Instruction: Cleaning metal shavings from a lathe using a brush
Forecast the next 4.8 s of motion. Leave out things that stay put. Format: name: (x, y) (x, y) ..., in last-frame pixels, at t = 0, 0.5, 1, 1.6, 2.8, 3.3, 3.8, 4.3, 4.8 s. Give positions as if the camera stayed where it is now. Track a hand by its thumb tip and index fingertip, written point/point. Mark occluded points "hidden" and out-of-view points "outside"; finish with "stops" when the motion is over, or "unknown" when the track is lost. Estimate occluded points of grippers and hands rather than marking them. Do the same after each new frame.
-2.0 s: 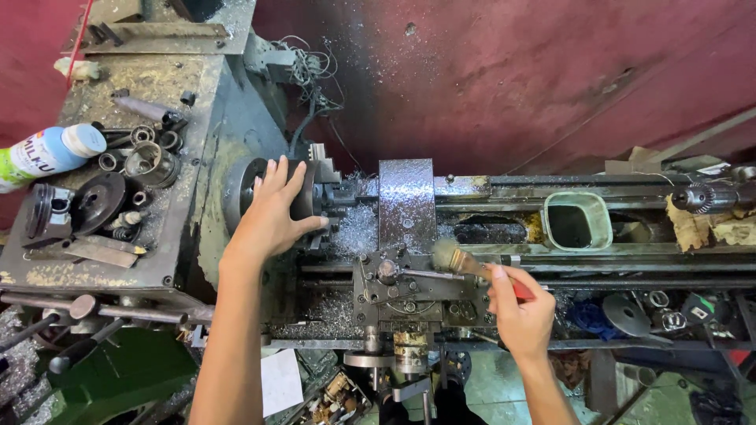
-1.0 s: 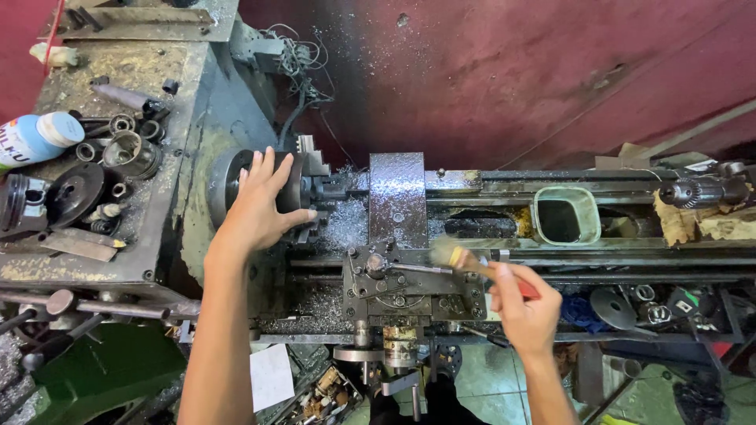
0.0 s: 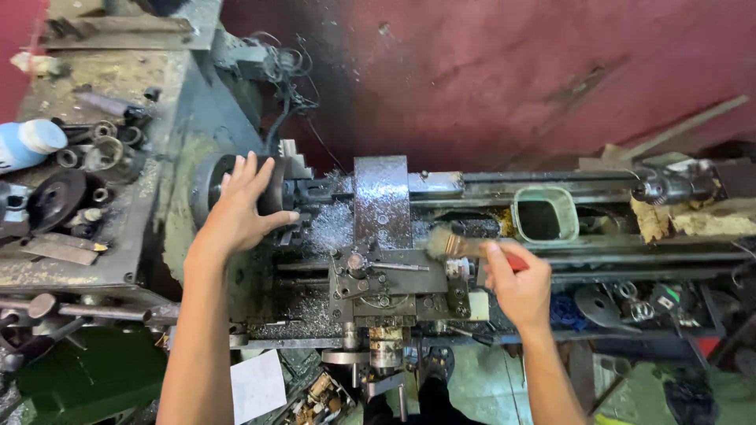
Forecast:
red-handled paintbrush: (475, 249) (480, 250) (478, 262) (473, 271) (479, 269) (457, 291) (433, 328) (490, 337) (448, 329)
right hand: (493, 248)/(482, 250) (498, 249)/(487, 249) (492, 259)/(481, 262) (489, 264)/(478, 268) (497, 259)/(485, 262) (469, 287)/(460, 289) (447, 340)/(435, 329) (503, 355)/(499, 340) (456, 353)/(450, 333)

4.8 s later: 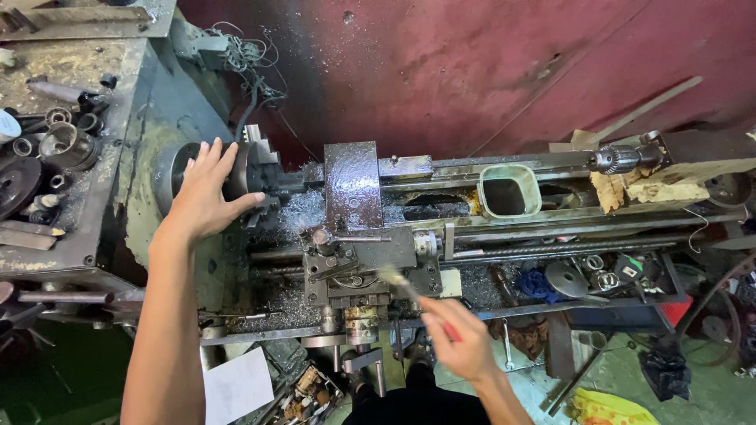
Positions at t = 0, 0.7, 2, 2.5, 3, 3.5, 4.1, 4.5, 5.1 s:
red-handled paintbrush: (418, 299) (456, 293) (447, 293) (415, 288) (456, 275) (448, 265) (421, 252) (401, 288) (406, 276)
right hand: (426, 321)/(420, 302) (470, 307)/(464, 296) (464, 299)/(456, 292) (428, 294)/(417, 286) (473, 275)/(460, 272) (468, 259)/(458, 260) (436, 243)/(426, 248) (417, 275)/(404, 280) (422, 272)/(410, 272)

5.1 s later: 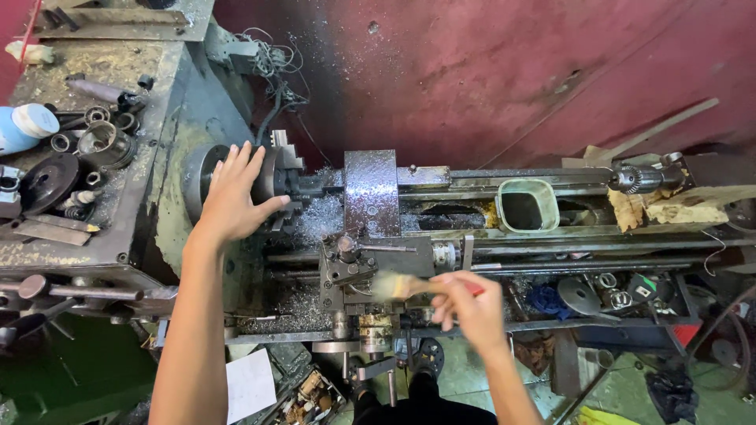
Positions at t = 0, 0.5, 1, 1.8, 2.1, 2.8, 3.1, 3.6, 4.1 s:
red-handled paintbrush: (426, 287) (428, 286) (423, 270) (417, 215) (415, 217) (380, 194) (405, 179) (415, 191) (404, 201)
left hand: (287, 197)/(261, 148) (288, 198)/(263, 150) (289, 202)/(264, 149) (290, 201)/(264, 149) (291, 198)/(265, 149) (273, 153)/(273, 141) (274, 154)/(275, 143) (268, 157)/(270, 144) (268, 157)/(270, 144)
right hand: (442, 283)/(430, 282) (444, 284)/(432, 283) (434, 262)/(428, 265) (430, 206)/(423, 212) (428, 211)/(422, 216) (386, 183)/(388, 195) (411, 174)/(409, 179) (422, 186)/(419, 192) (412, 194)/(409, 204)

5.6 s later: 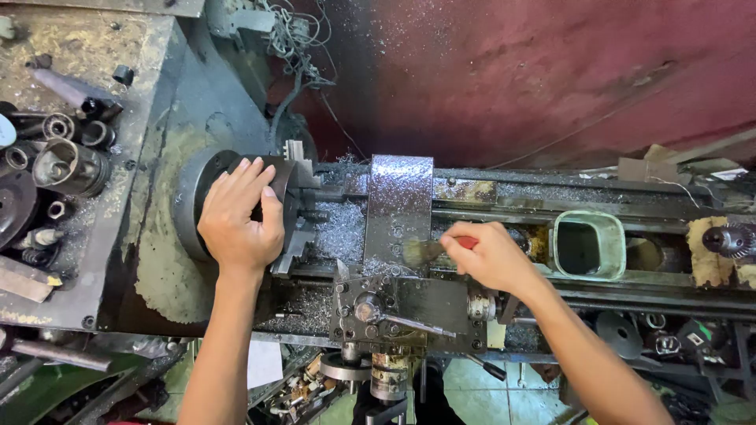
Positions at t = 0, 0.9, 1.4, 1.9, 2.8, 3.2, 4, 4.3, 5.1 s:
red-handled paintbrush: (438, 247) (423, 230) (441, 233) (402, 238) (437, 231) (412, 233) (421, 237) (409, 229) (398, 243)
right hand: (447, 245)/(443, 253) (432, 222)/(428, 234) (452, 227)/(449, 240) (411, 230)/(411, 241) (446, 225)/(444, 236) (420, 227)/(417, 238) (424, 230)/(427, 244) (418, 222)/(414, 233) (402, 237)/(399, 249)

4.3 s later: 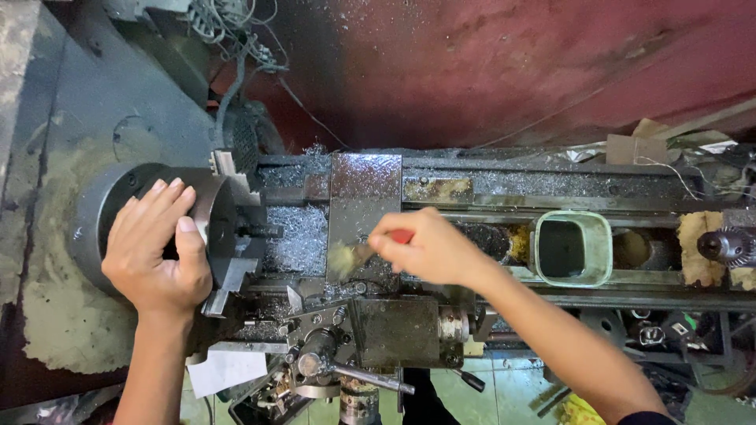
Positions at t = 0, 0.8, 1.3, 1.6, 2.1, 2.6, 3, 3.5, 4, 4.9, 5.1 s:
red-handled paintbrush: (366, 250) (355, 267) (327, 270) (353, 259) (335, 273) (347, 251) (378, 258) (377, 262) (358, 244) (348, 250) (374, 242)
right hand: (376, 242)/(373, 253) (358, 260)/(357, 272) (333, 259)/(337, 273) (360, 255)/(364, 265) (339, 260)/(346, 274) (347, 247)/(351, 253) (380, 256)/(387, 268) (380, 260)/(385, 271) (365, 240)/(361, 241) (354, 243)/(356, 255) (379, 234)/(375, 242)

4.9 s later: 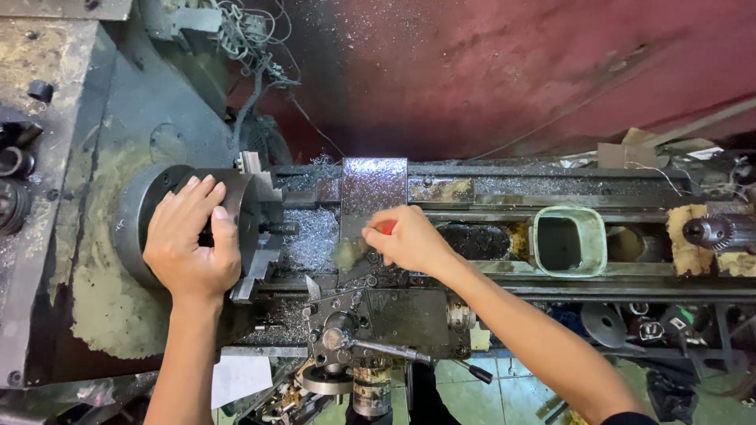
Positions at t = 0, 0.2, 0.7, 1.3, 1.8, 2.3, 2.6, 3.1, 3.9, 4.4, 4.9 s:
red-handled paintbrush: (363, 242) (387, 234) (374, 239) (363, 243) (364, 237) (353, 233) (358, 216) (382, 192) (392, 201) (389, 196) (390, 186)
right hand: (369, 236)/(370, 247) (392, 226)/(388, 235) (377, 229)/(376, 238) (361, 237)/(370, 248) (361, 234)/(374, 247) (355, 229)/(364, 244) (359, 213)/(366, 223) (387, 183)/(393, 191) (382, 186)/(395, 198) (393, 185)/(401, 200) (391, 175)/(409, 197)

